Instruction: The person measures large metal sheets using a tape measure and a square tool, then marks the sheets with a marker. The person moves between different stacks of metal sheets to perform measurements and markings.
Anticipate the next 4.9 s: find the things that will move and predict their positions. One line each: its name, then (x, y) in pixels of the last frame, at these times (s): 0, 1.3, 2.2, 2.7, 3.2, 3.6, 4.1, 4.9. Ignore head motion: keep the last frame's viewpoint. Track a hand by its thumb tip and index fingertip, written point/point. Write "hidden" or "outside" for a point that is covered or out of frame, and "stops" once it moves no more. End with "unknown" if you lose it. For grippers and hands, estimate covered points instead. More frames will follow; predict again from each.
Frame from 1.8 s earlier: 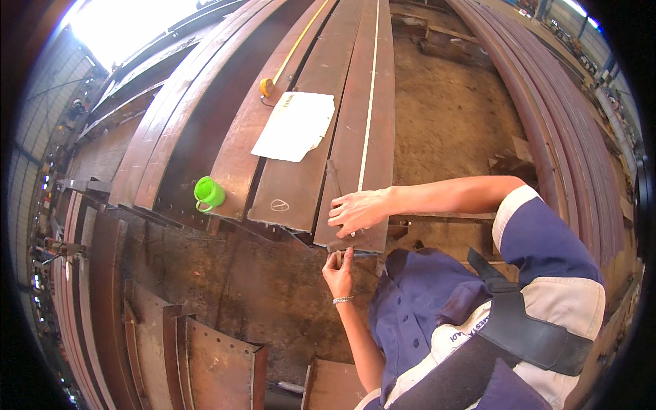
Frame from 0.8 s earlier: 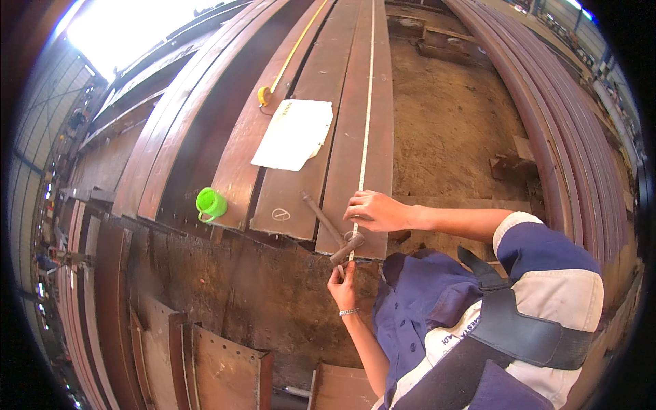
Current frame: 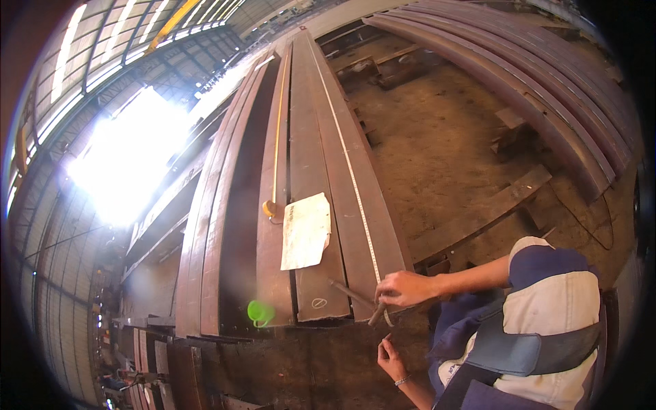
flat white chalk marker: hidden (430, 284) (506, 191) (524, 227) (510, 256) (509, 244) (511, 207) (501, 202)
left hand: (383, 339)/(391, 335) (429, 297)/(434, 296) (474, 245)/(474, 248) (456, 269)/(455, 273) (458, 286)/(456, 291) (482, 263)/(480, 267) (492, 253)/(488, 253) (485, 246)/(481, 244)
right hand: (381, 300)/(379, 296) (429, 273)/(426, 277) (503, 182)/(500, 190) (527, 225)/(522, 230) (509, 258)/(510, 258) (507, 245)/(509, 245) (508, 209)/(511, 208) (499, 203)/(505, 199)

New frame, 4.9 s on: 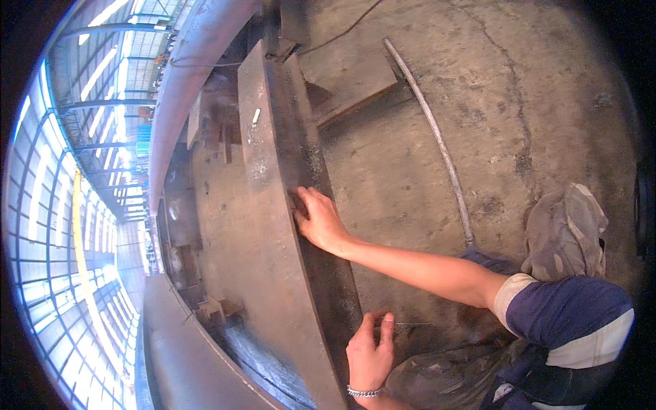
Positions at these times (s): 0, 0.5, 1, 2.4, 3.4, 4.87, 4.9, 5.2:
flat white chalk marker: (298, 204) (291, 193) (297, 227) hidden hidden hidden hidden hidden
right hand: (299, 211)/(295, 189) (296, 210)/(289, 182) (295, 231)/(289, 207) (311, 232)/(304, 208) (314, 238)/(309, 211) (318, 237)/(309, 213) (318, 235)/(309, 212) (316, 233)/(309, 208)

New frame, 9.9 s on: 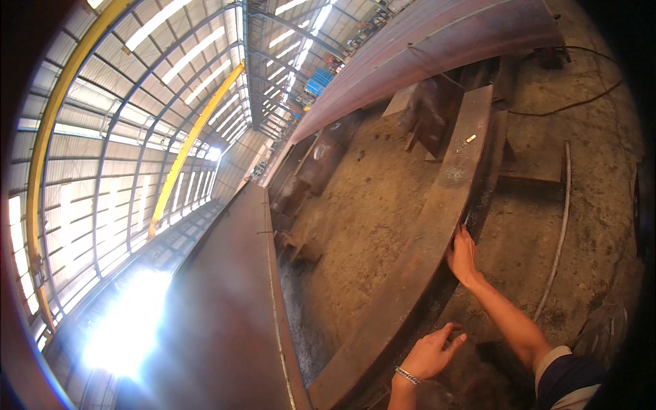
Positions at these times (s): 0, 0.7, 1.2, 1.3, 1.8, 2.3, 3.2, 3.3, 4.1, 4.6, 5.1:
right hand: (449, 251)/(452, 230) (444, 253)/(447, 229) (442, 255)/(445, 232) (444, 250)/(448, 226) (446, 252)/(449, 231) (446, 256)/(448, 234) stops

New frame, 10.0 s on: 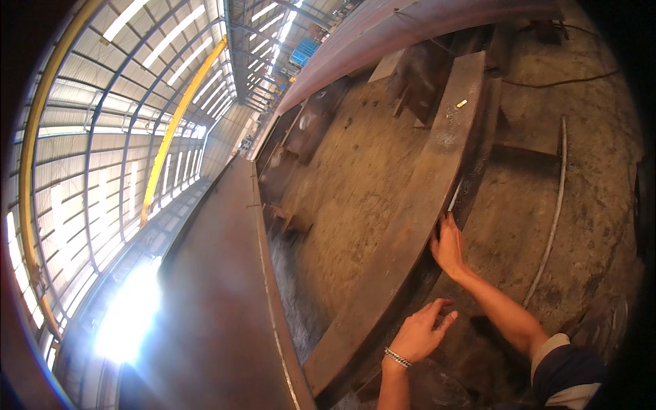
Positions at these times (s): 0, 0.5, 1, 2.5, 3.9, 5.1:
flat white chalk marker: hidden hidden hidden (434, 203) (432, 207) (465, 161)
right hand: (438, 225)/(441, 205) (437, 225)/(441, 206) (436, 228)/(441, 206) (428, 230)/(438, 198) (426, 229)/(434, 198) (462, 173)/(469, 159)

